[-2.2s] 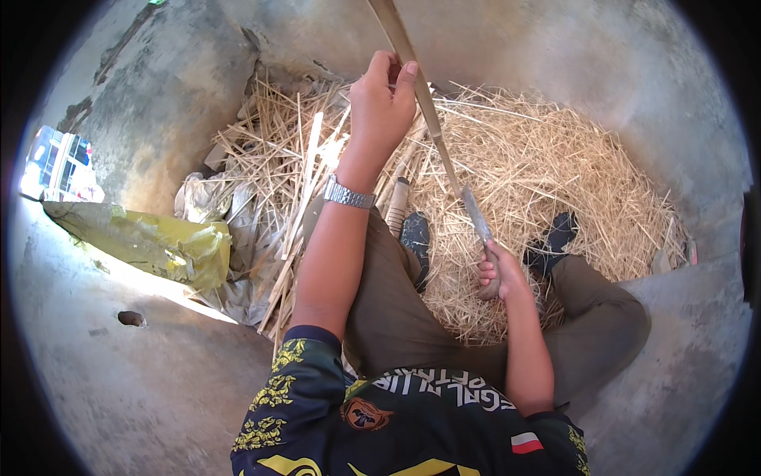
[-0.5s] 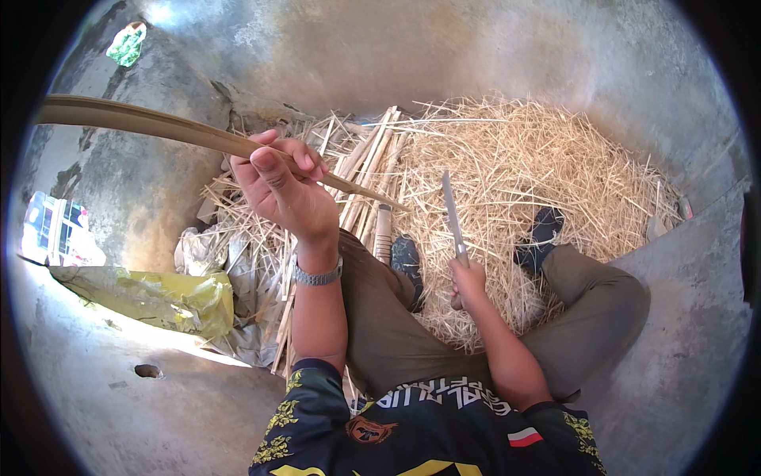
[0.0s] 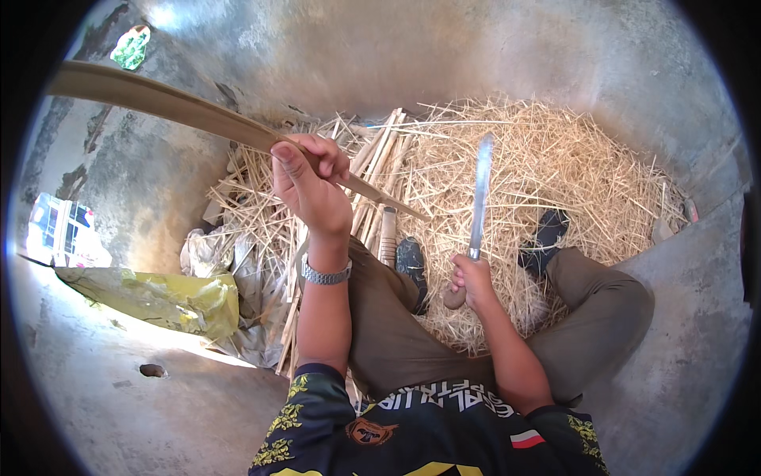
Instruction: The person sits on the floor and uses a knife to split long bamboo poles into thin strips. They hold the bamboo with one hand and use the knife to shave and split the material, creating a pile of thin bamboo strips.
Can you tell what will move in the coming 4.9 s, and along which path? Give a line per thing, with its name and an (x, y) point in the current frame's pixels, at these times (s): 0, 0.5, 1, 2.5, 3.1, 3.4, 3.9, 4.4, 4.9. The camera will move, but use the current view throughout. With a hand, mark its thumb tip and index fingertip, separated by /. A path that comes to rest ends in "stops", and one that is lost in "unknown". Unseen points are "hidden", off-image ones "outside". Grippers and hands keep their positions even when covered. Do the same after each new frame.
long bamboo strip: (309, 161) (309, 124) (294, 123) (284, 122) (282, 124) (290, 123) (316, 115) (313, 113) (296, 121)
long steel knife: (479, 212) (422, 237) (424, 231) (440, 225) (430, 237) (426, 227) (438, 238) (443, 239) (442, 244)
left hand: (266, 154)/(315, 150) (272, 119)/(322, 140) (281, 136)/(335, 153) (273, 132)/(325, 148) (271, 133)/(323, 150) (280, 132)/(331, 150) (309, 124)/(356, 146) (306, 120)/(354, 144) (288, 127)/(338, 146)
right hand: (454, 255)/(461, 268) (425, 289)/(433, 299) (428, 292)/(434, 300) (439, 279)/(448, 292) (439, 280)/(448, 290) (436, 277)/(446, 287) (447, 281)/(456, 291) stops

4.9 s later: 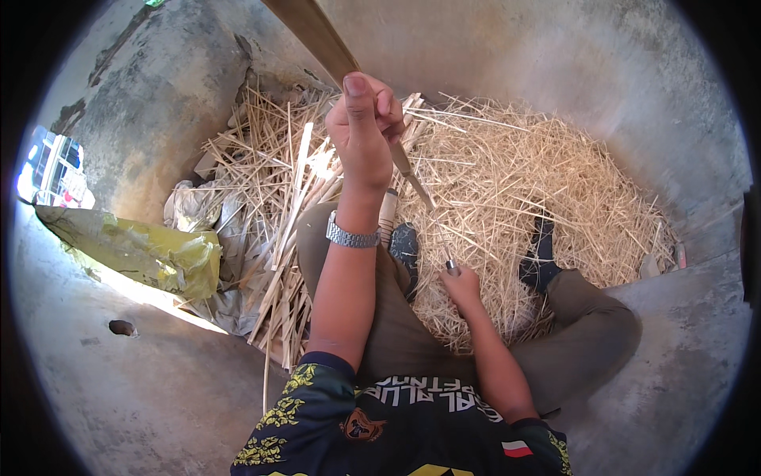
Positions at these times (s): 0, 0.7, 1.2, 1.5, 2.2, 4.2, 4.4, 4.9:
long bamboo strip: (350, 74) (348, 74) (346, 72) (339, 70) (297, 206) (313, 171) (300, 176) (319, 168)
long steel knife: (442, 236) (435, 221) (435, 219) (445, 233) (435, 226) (417, 195) (413, 199) (407, 198)
left hand: (343, 77)/(384, 113) (344, 78)/(384, 113) (338, 77)/(379, 113) (331, 72)/(372, 108) (123, 240)/(220, 212) (167, 219)/(239, 185) (151, 221)/(221, 190) (188, 185)/(252, 163)
right hand: (443, 272)/(450, 282) (436, 260)/(441, 273) (437, 255)/(442, 265) (445, 266)/(451, 283) (437, 256)/(446, 263) (439, 265)/(446, 272) stops

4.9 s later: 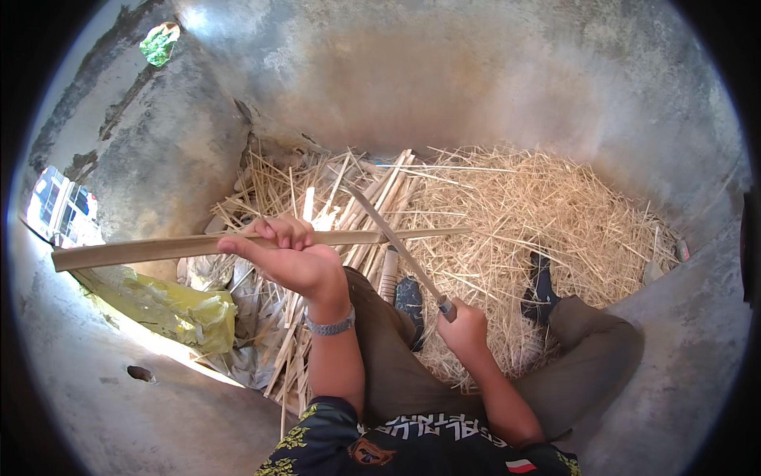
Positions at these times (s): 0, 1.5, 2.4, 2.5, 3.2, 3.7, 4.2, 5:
long bamboo strip: (319, 238) (288, 281) (305, 295) (294, 303) (284, 313) (388, 187) (383, 176) (370, 181)
long steel knife: (404, 253) (463, 256) (419, 251) (413, 253) (502, 233) (464, 250) (438, 258) (424, 266)
left hand: (212, 253)/(263, 235) (152, 354)/(200, 326) (149, 353)/(205, 335) (144, 372)/(195, 349) (141, 381)/(186, 369) (337, 128)/(368, 151) (316, 109)/(354, 139) (304, 124)/(339, 146)
right hand: (444, 310)/(450, 313) (464, 298)/(467, 300) (457, 301)/(461, 301) (455, 300)/(460, 302) (478, 284)/(479, 293) (443, 295)/(450, 310) (434, 316)/(439, 328) (427, 324)/(433, 333)

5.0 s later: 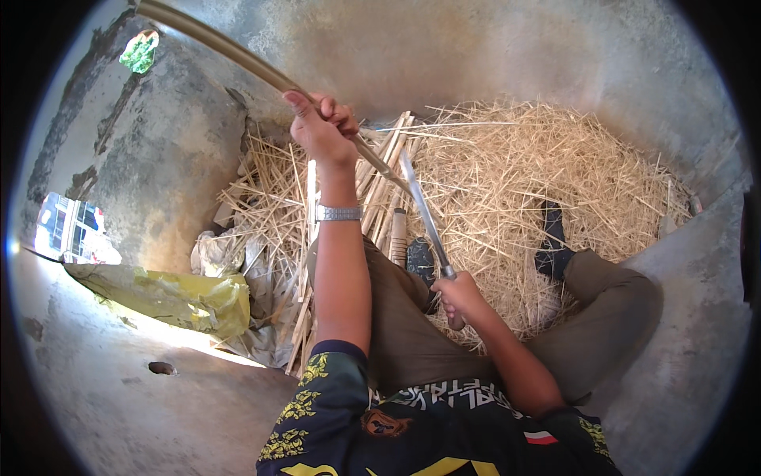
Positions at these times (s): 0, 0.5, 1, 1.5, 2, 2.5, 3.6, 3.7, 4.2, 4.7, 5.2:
long bamboo strip: (357, 143) (343, 146) (348, 145) (355, 144) (364, 157) (355, 160) (343, 125) (326, 132) (338, 150) (318, 141) (332, 164)
long steel knife: (429, 226) (423, 229) (439, 236) (427, 229) (416, 218) (441, 219) (449, 199) (442, 199) (455, 194) (417, 222) (424, 228)
left hand: (280, 96)/(322, 112) (267, 104)/(310, 116) (269, 102)/(312, 119) (283, 100)/(323, 114) (285, 104)/(319, 119) (274, 110)/(309, 121) (299, 85)/(307, 83) (269, 90)/(301, 92) (234, 115)/(289, 130) (225, 117)/(279, 97) (250, 122)/(288, 117)
right hand: (437, 286)/(444, 295) (441, 285)/(446, 293) (449, 281)/(455, 289) (438, 283)/(442, 290) (430, 280)/(437, 288) (446, 278)/(451, 291) (444, 268)/(451, 283) (439, 274)/(448, 289) (447, 268)/(455, 283) (439, 284)/(446, 294) (441, 292)/(446, 300)

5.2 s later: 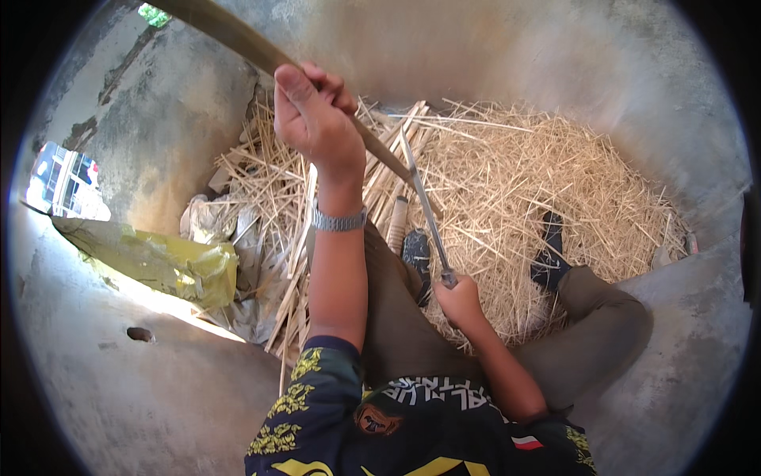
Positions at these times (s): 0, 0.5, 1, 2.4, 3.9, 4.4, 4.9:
long bamboo strip: (363, 134) (352, 158) (337, 39) (299, 81) (333, 85) (341, 75) (349, 159)
long steel knife: (429, 218) (428, 224) (453, 229) (449, 232) (463, 222) (454, 233) (550, 210)
left hand: (282, 73)/(322, 78) (266, 86)/(300, 85) (338, 56)/(374, 70) (263, 80)/(327, 95) (285, 66)/(358, 90) (293, 68)/(363, 92) (255, 67)/(325, 85)
right hand: (437, 284)/(441, 293) (439, 287)/(446, 298) (450, 297)/(466, 308) (455, 297)/(465, 307) (454, 301)/(467, 308) (451, 298)/(459, 307) (476, 288)/(487, 306)

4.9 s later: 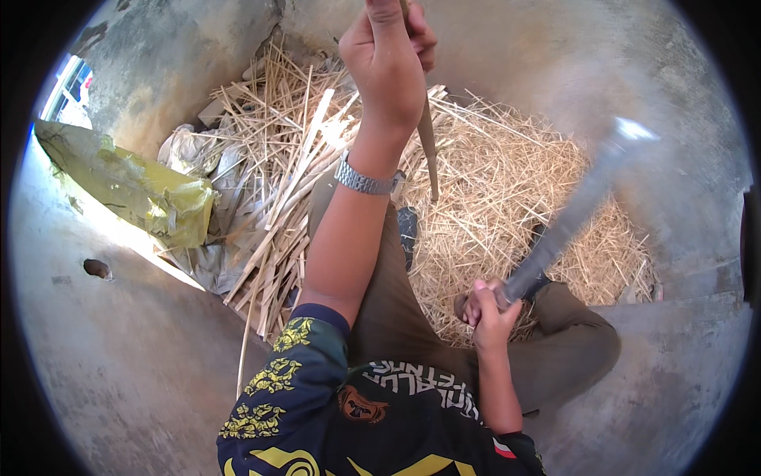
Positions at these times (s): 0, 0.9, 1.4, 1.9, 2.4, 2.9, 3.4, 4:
long bamboo strip: (424, 113) (426, 95) (446, 97) (455, 50) (399, 57) (431, 55) (425, 49) (460, 92)
long steel knife: (565, 224) (554, 237) (455, 212) (453, 215) (582, 257) (517, 213) (488, 205) (533, 218)
left hand: outside/(422, 30) outside/(418, 34) outside/(441, 38) outside/(461, 64) outside/(393, 53) (381, 0)/(426, 57) (383, 3)/(422, 56) (445, 14)/(461, 68)
right hand: (478, 280)/(485, 300) (463, 263)/(465, 284) (441, 276)/(454, 293) (444, 274)/(447, 288) (484, 268)/(484, 288) (465, 272)/(468, 293) (457, 277)/(465, 293) (476, 270)/(475, 286)

